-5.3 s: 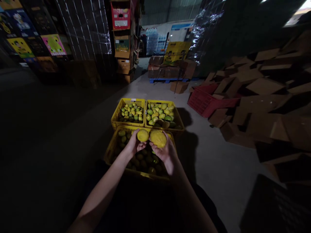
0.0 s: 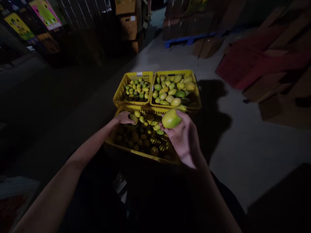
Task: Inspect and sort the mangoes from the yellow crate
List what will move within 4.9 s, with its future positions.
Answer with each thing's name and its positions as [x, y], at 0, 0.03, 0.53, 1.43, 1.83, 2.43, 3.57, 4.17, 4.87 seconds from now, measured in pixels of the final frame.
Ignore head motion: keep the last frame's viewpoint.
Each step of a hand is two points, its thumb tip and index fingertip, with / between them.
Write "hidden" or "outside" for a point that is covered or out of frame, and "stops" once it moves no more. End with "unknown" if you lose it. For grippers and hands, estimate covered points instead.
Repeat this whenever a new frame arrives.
yellow-green mango: [172, 119] [171, 119] [164, 117] [151, 114] [146, 118] [148, 112] [139, 119] [145, 116] [132, 109]
yellow-green mango: [133, 119] [135, 118] [136, 115] [134, 110] [133, 115] [129, 110] [123, 115] [128, 112] [126, 119]
left hand: [135, 123]/[132, 119] [136, 122]/[133, 118] [139, 120]/[136, 111] [135, 117]/[135, 107] [131, 105]/[135, 117] [124, 101]/[132, 101] [119, 103]/[129, 108] [125, 107]/[130, 104] [124, 108]/[125, 104]

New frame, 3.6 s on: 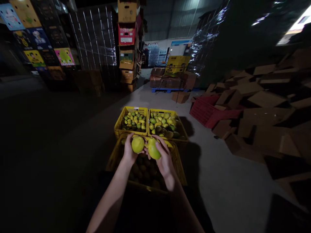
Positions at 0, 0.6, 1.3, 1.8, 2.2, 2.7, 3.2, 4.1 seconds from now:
yellow-green mango: [154, 149] [155, 146] [145, 139] [134, 143] [136, 145] [134, 139] [134, 141] [117, 150]
yellow-green mango: [138, 144] [137, 141] [139, 148] [151, 145] [149, 145] [153, 144] [157, 148] hidden
left hand: [135, 133]/[143, 139] [135, 136]/[139, 134] [137, 138]/[138, 135] [132, 134]/[135, 134] [134, 134]/[137, 138] [129, 130]/[135, 130] [132, 133]/[136, 129] [114, 145]/[118, 138]
right hand: [155, 144]/[153, 137] [159, 139]/[154, 139] [136, 152]/[140, 139] [145, 149]/[154, 139] [145, 150]/[152, 139] [154, 144]/[156, 137] [161, 140]/[156, 140] [142, 146]/[139, 148]

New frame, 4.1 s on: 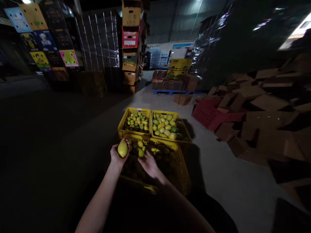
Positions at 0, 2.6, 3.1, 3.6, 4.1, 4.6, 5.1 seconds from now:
round yellow mango: hidden hidden hidden [166, 159] [199, 160] [195, 161] [175, 153]
greenish oval mango: hidden hidden hidden hidden hidden [150, 157] [149, 150]
left hand: [120, 145]/[124, 138] [131, 161]/[131, 162] [132, 155]/[133, 157] unknown
right hand: [147, 146]/[144, 148] [173, 151]/[174, 150] [171, 151]/[171, 149] [166, 149]/[163, 150] [197, 150]/[194, 151] [198, 151]/[193, 152] [181, 150]/[178, 148]

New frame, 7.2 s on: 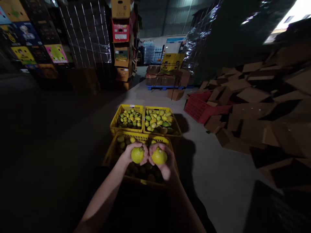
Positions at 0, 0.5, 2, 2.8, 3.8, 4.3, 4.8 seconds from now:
round yellow mango: [159, 157] [158, 162] [156, 141] hidden [153, 149] hidden hidden
greenish oval mango: [138, 155] [135, 159] [137, 137] [133, 142] [136, 144] [141, 147] [133, 153]
left hand: [142, 143]/[144, 155] [141, 150]/[141, 162] [132, 133]/[138, 131] [131, 134]/[135, 132] [137, 133]/[140, 136] [139, 137]/[142, 135] unknown
right hand: [161, 144]/[155, 151] [156, 152]/[153, 156] [163, 137]/[160, 137] unknown

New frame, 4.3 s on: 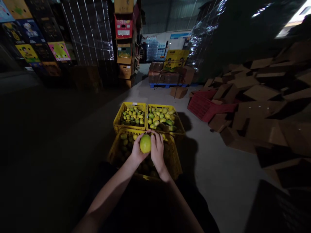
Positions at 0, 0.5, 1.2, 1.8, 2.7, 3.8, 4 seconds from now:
round yellow mango: hidden hidden [137, 143] [138, 135] [133, 139] [114, 146] [115, 146]
greenish oval mango: [145, 144] [138, 149] [157, 150] [159, 140] [151, 143] hidden hidden
right hand: [153, 137]/[151, 131] [135, 152]/[138, 141] [159, 138]/[152, 146] [163, 135]/[158, 132] [155, 137]/[153, 133] [142, 133]/[143, 136] [141, 133]/[138, 130]

